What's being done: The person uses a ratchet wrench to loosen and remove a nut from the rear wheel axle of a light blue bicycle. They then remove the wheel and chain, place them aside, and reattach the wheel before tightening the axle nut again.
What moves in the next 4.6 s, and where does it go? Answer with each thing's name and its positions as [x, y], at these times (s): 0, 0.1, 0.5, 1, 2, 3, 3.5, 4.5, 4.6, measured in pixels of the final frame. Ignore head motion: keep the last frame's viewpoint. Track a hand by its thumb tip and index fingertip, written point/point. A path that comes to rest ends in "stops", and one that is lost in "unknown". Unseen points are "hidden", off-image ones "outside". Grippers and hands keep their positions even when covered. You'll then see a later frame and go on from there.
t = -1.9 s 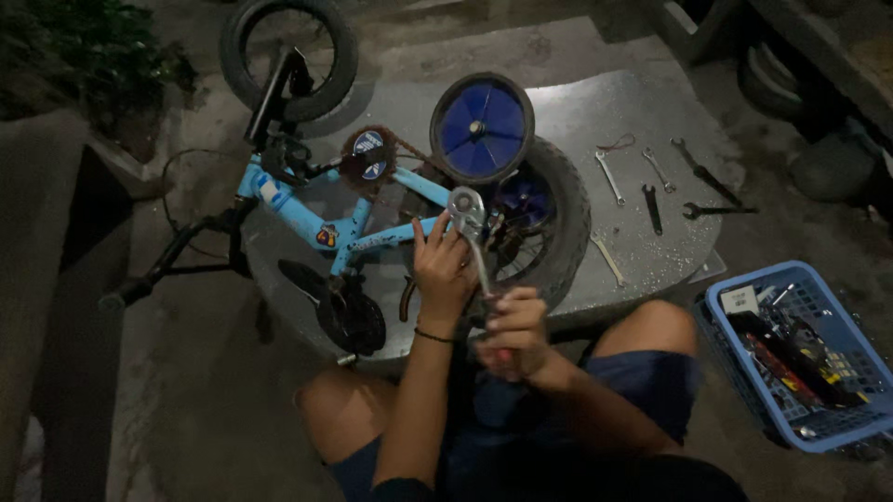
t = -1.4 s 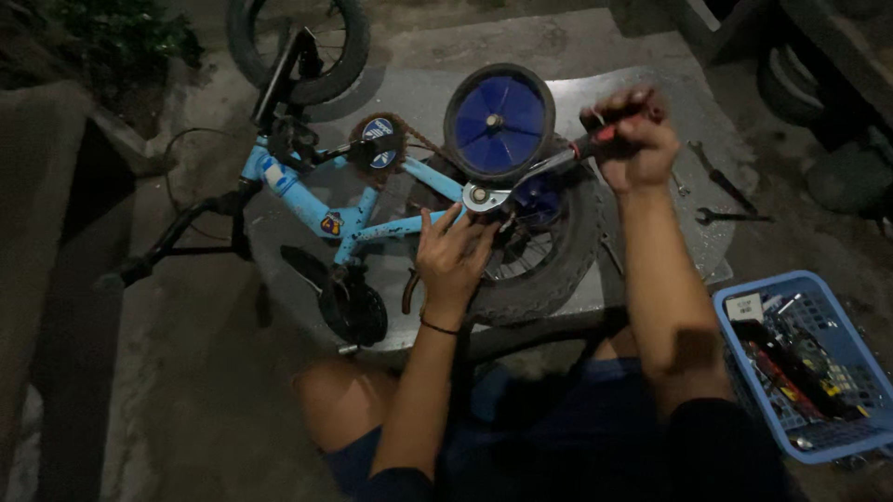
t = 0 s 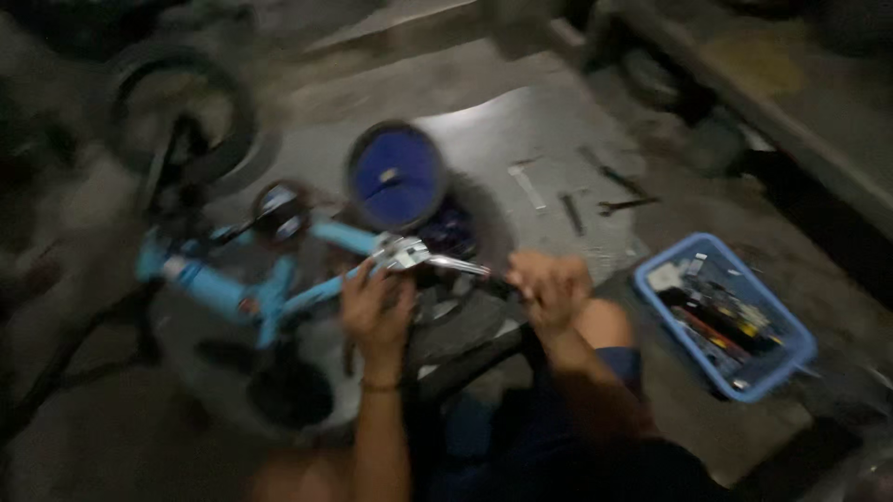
ratchet wrench with red and black handle: [472, 271] [464, 238] [446, 210] [440, 315] [439, 213] [394, 329] [477, 262] [466, 266] [448, 291]
right hand: [546, 280]/[535, 282] [547, 205]/[533, 221] [518, 128]/[504, 153] [523, 366]/[502, 371] [495, 145]/[487, 149] [399, 436]/[402, 424] [529, 280]/[536, 278] [547, 288]/[534, 289] [511, 345]/[510, 333]

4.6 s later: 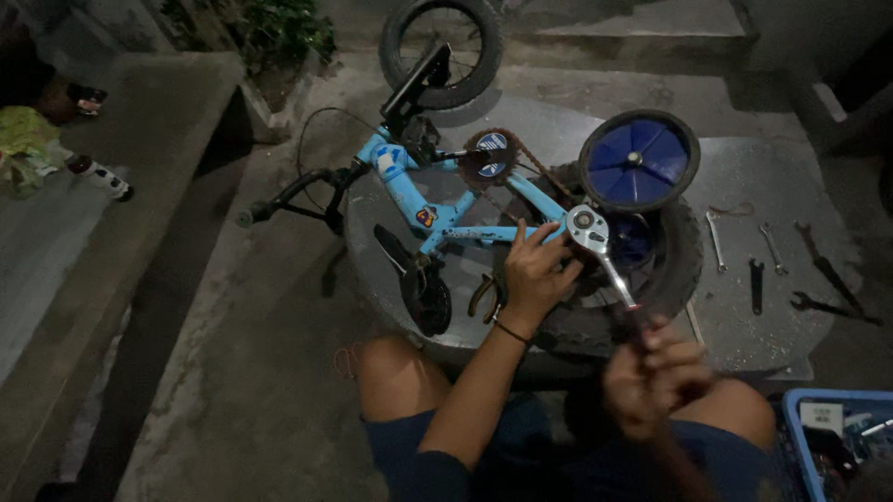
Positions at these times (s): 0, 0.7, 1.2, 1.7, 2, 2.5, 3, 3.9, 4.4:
ratchet wrench with red and black handle: [627, 297] [668, 271] [662, 219] [672, 245] [666, 282] [619, 307] [673, 230] [674, 231] [675, 254]
left hand: [581, 258]/[572, 254] [580, 263]/[570, 260] [590, 270]/[573, 260] [591, 269]/[572, 265] [583, 270]/[570, 265] [575, 270]/[572, 257] [587, 263]/[571, 258] [610, 258]/[589, 225] [614, 263]/[594, 231]
right hand: [667, 381]/[668, 370] [769, 297]/[744, 316] [793, 166]/[761, 196] [811, 240]/[773, 263] [790, 320]/[753, 331] [684, 388]/[656, 383] [822, 212]/[769, 238] [818, 214]/[764, 244] [815, 257]/[769, 281]

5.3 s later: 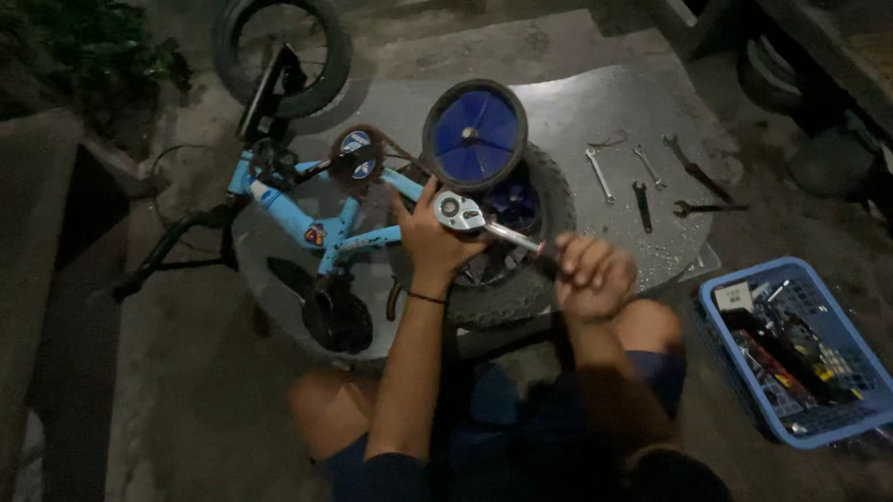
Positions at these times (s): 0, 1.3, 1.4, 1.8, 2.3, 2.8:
ratchet wrench with red and black handle: [529, 245] [529, 251] [523, 258] [527, 255] [528, 160] [532, 170]
right hand: [627, 262]/[602, 283] [623, 276]/[604, 296] [611, 298]/[593, 314] [614, 286]/[600, 298] [594, 76]/[593, 112] [626, 101]/[611, 135]

